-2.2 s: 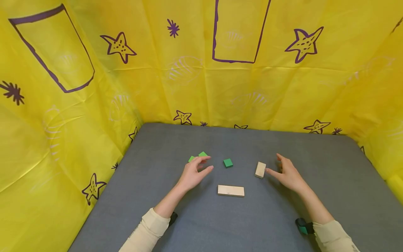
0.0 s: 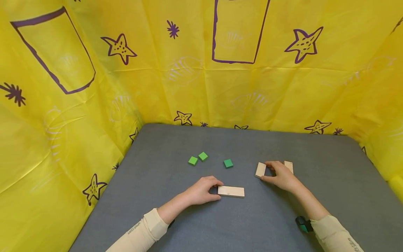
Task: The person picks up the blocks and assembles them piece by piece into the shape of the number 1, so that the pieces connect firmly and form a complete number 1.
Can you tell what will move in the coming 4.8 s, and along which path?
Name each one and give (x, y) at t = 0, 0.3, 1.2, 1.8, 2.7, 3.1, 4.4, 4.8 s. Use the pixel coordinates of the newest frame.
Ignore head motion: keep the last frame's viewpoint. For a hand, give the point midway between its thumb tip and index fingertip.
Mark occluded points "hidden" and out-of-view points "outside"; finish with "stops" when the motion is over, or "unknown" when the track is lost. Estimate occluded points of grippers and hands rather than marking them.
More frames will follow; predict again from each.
long wooden block: (231, 191) (231, 191) (232, 191) (232, 195) (237, 211) (237, 217) stops
left hand: (220, 194) (220, 194) (220, 193) (220, 196) (224, 212) (224, 217) (223, 221) (224, 221)

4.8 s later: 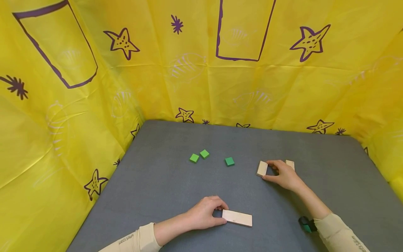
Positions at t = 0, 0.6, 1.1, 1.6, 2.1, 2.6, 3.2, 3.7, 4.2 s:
short wooden block: (262, 168) (262, 169) (262, 170) (261, 172) (259, 175) (256, 178) (251, 184) (247, 189) (244, 193)
right hand: (264, 171) (265, 172) (264, 173) (264, 175) (262, 178) (258, 181) (253, 187) (248, 192) (244, 196)

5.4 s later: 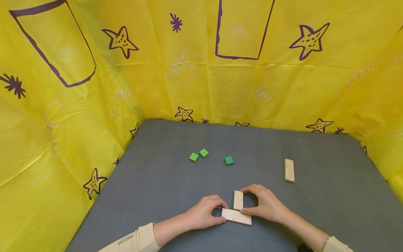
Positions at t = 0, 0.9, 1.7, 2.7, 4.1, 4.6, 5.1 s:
right hand: (239, 203) (238, 204) (238, 204) (244, 196) (261, 180) (269, 175) (277, 170)

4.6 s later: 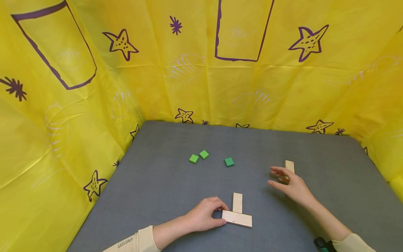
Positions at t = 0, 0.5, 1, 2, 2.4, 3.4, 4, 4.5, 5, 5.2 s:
right hand: (269, 176) (277, 172) (285, 168) (294, 166) (293, 167) (289, 173) (289, 173) (288, 172) (286, 171) (285, 169)

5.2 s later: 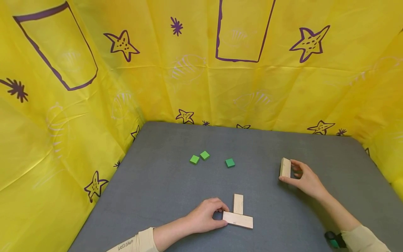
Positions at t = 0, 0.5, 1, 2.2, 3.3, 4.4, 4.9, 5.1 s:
long wooden block: (285, 169) (280, 167) (271, 167) (247, 177) (240, 180) stops
right hand: (286, 170) (281, 168) (272, 168) (246, 178) (238, 181) (238, 181) (240, 179) (241, 177)

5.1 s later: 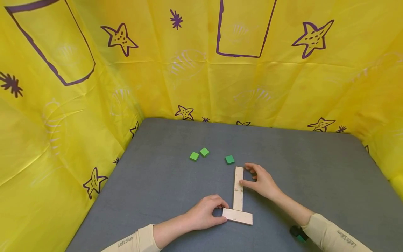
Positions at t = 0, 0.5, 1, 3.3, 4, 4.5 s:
right hand: (241, 174) (243, 168) (240, 164) (229, 162) stops

